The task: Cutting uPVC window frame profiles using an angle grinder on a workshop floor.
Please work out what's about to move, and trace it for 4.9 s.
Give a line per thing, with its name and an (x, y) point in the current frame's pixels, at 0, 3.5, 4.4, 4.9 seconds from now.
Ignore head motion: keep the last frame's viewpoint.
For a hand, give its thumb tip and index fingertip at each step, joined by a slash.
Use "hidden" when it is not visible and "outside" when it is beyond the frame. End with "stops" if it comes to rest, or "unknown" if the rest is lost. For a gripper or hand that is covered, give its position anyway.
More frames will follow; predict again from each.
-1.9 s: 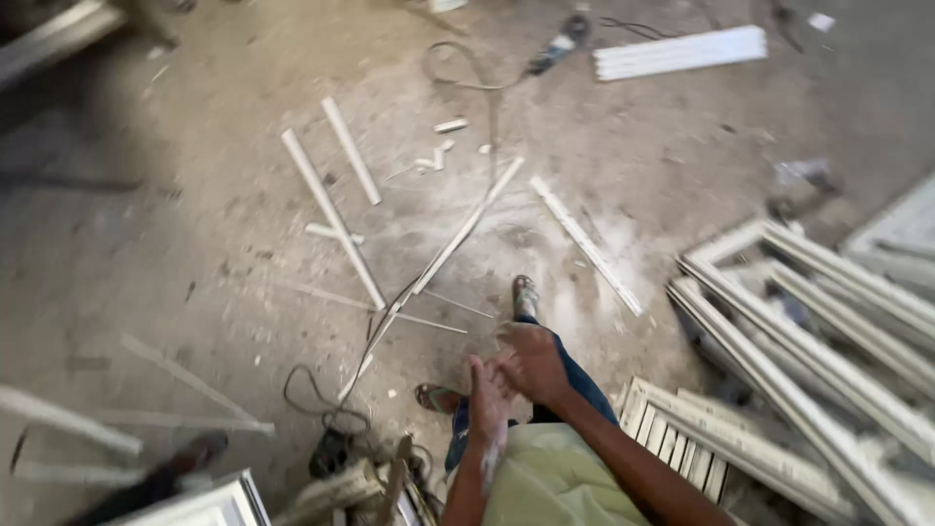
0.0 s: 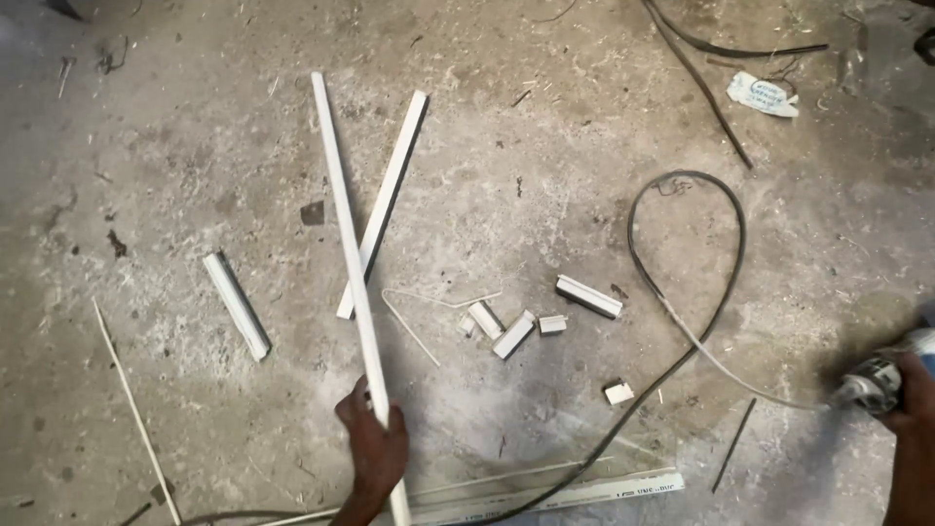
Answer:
angle grinder: (894, 374) outside outside outside
long plain white uPVC strip: (359, 300) outside stops
left hand: (395, 410)/(365, 380) outside outside outside
right hand: (921, 361)/(910, 358) outside outside outside

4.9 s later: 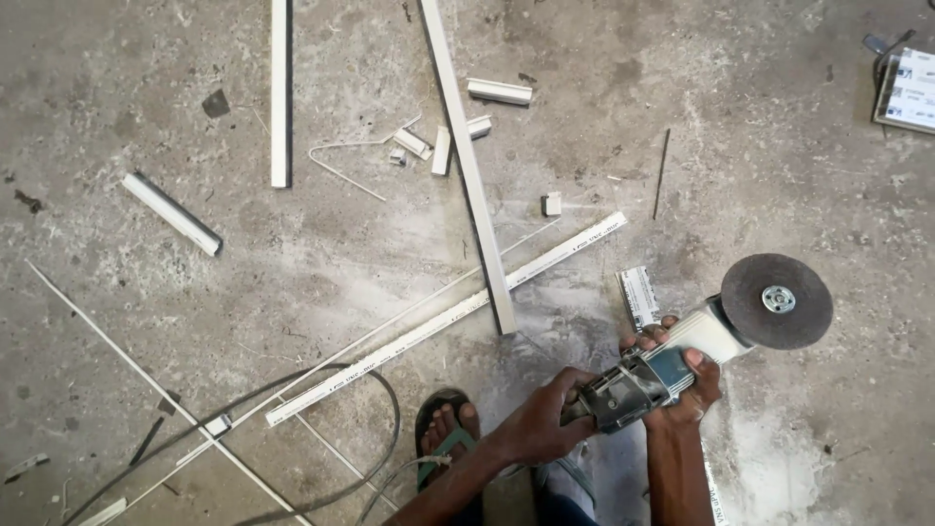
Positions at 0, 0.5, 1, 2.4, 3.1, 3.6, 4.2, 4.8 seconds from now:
angle grinder: (687, 358) (781, 416) (848, 453) (735, 477) (724, 472) (727, 470) (725, 465) (728, 459)
long plain white uPVC strip: (465, 155) (473, 161) (515, 177) (562, 199) (561, 199) (558, 202) stops
left hand: (597, 422)/(594, 376) (527, 266)/(474, 254) (557, 226)/(564, 244) (577, 194)/(575, 222) stops
right hand: (691, 353)/(669, 321) (781, 409)/(761, 385) (806, 463)/(808, 434) (712, 509)/(737, 470) (702, 496)/(722, 467) (700, 499)/(720, 468) (702, 495)/(720, 464) (708, 487)/(726, 461)

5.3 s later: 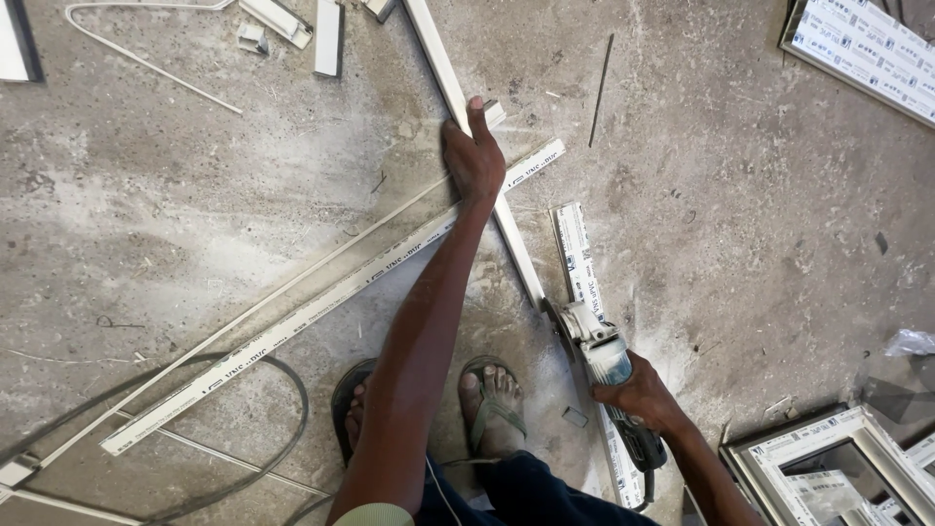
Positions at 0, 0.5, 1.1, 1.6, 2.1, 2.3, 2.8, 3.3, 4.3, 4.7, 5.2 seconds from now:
angle grinder: (608, 362) (606, 355) (605, 349) (606, 343) (606, 338) (604, 334) (604, 331) (604, 326) (603, 319) (604, 313) (604, 310)
long plain white uPVC strip: (463, 123) (466, 124) (469, 122) (471, 120) (471, 116) (471, 116) (474, 116) (477, 115) stops
left hand: (476, 100)/(461, 123) (481, 100)/(466, 124) (482, 98)/(466, 121) (486, 97)/(473, 122) (487, 96)/(473, 120) (486, 95)/(471, 119) (491, 93)/(478, 118) (494, 95)/(485, 119) stops
right hand: (594, 396)/(602, 365) (596, 390)/(605, 357) (593, 380)/(602, 351) (594, 375)/(602, 350) (594, 373)/(602, 344) (593, 370)/(600, 341) (591, 364)/(598, 335) (590, 359)/(599, 334) (587, 351)/(593, 326) (591, 346)/(595, 324) (591, 345)/(596, 320)

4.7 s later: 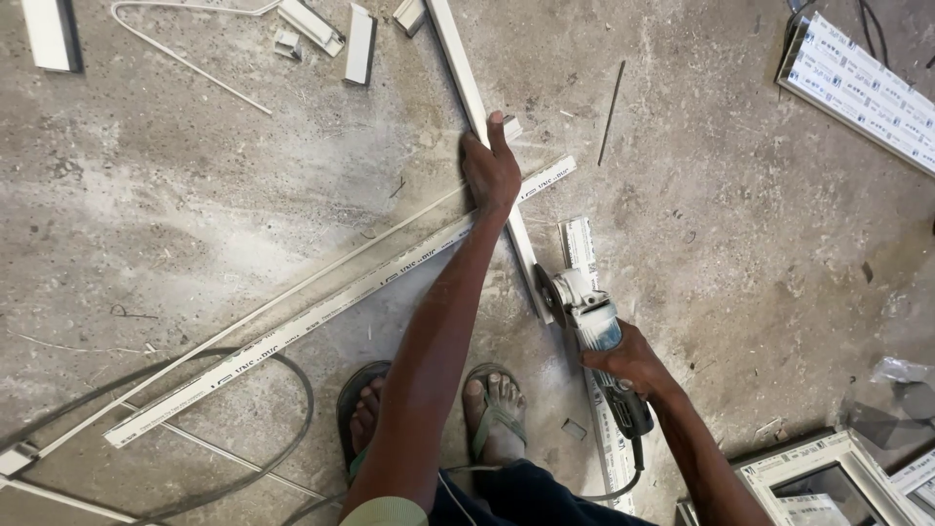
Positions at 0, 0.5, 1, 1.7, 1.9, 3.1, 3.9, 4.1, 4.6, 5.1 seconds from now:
angle grinder: (598, 327) (597, 324) (597, 322) (595, 315) (595, 312) (597, 304) (649, 359) (646, 363) (649, 364) (616, 355)
long plain white uPVC strip: (481, 131) (480, 129) (485, 129) (482, 129) (481, 130) (481, 127) (466, 137) (471, 140) (438, 133) (433, 135)
left hand: (498, 114)/(486, 138) (498, 112)/(489, 137) (501, 112)/(488, 136) (499, 113)/(489, 135) (497, 113)/(489, 137) (498, 114)/(486, 137) (490, 160)/(437, 131) (485, 101)/(416, 48) (426, 53)/(405, 92) (418, 66)/(406, 94)
right hand: (585, 360)/(589, 338) (585, 358)/(590, 334) (584, 354)/(587, 333) (580, 348)/(587, 319) (581, 346)/(588, 319) (586, 340)/(591, 319) (628, 393)/(634, 371) (625, 391)/(634, 368) (626, 396)/(633, 373) (603, 392)/(608, 357)

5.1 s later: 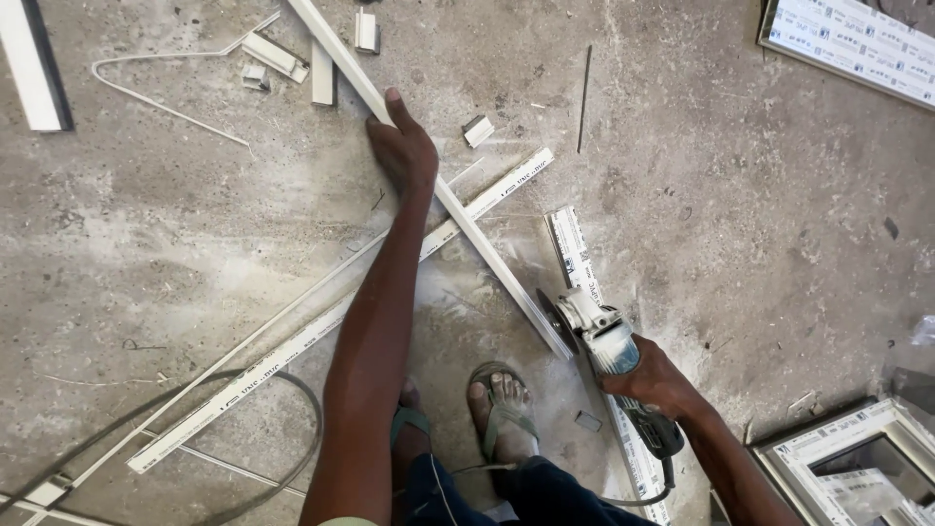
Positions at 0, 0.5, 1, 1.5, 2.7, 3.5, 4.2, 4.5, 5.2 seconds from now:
angle grinder: (614, 352) (605, 352) (599, 351) (595, 349) (592, 339) (587, 331) (584, 326) (584, 320) (581, 313)
long plain white uPVC strip: (415, 155) (429, 160) (435, 163) (436, 163) stops
left hand: (392, 93)/(387, 118) (405, 88)/(399, 114) (407, 87)/(403, 112) stops
right hand: (603, 390)/(607, 355) (595, 388)/(600, 352) (589, 387)/(594, 358) (586, 384)/(591, 352) (584, 373)/(590, 340) (578, 366)/(585, 338) (575, 362)/(582, 334) (574, 356)/(581, 327) (572, 350)/(579, 322)

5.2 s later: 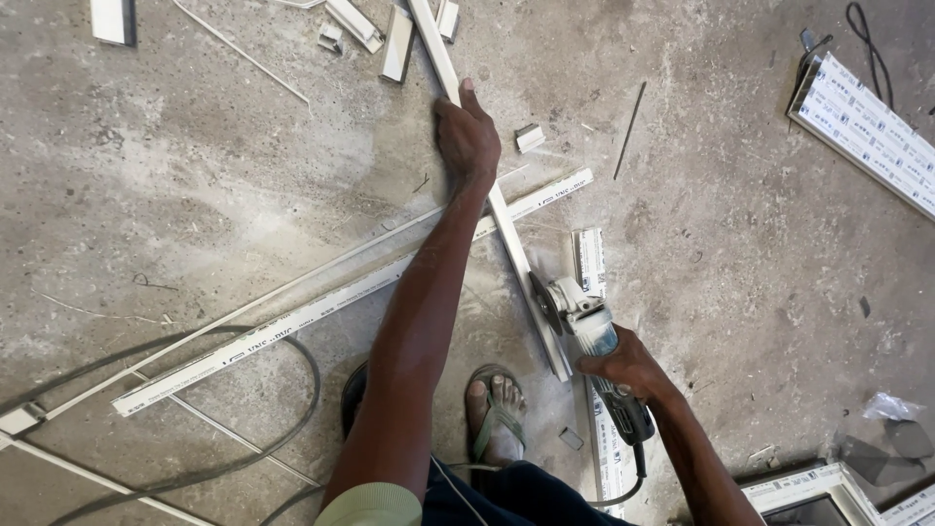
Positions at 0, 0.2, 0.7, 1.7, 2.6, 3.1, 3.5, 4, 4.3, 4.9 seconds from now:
angle grinder: (593, 333) (594, 328) (593, 326) (589, 315) (585, 309) (583, 304) (582, 299) (581, 295) (577, 291) (587, 315)
right hand: (580, 368)/(588, 342) (579, 363)/(589, 336) (580, 359)/(588, 332) (576, 350)/(585, 328) (572, 344)/(580, 319) (567, 339)/(575, 316) (566, 335)/(575, 314) (563, 331)/(575, 305) (563, 329)/(573, 306) (575, 352)/(582, 328)

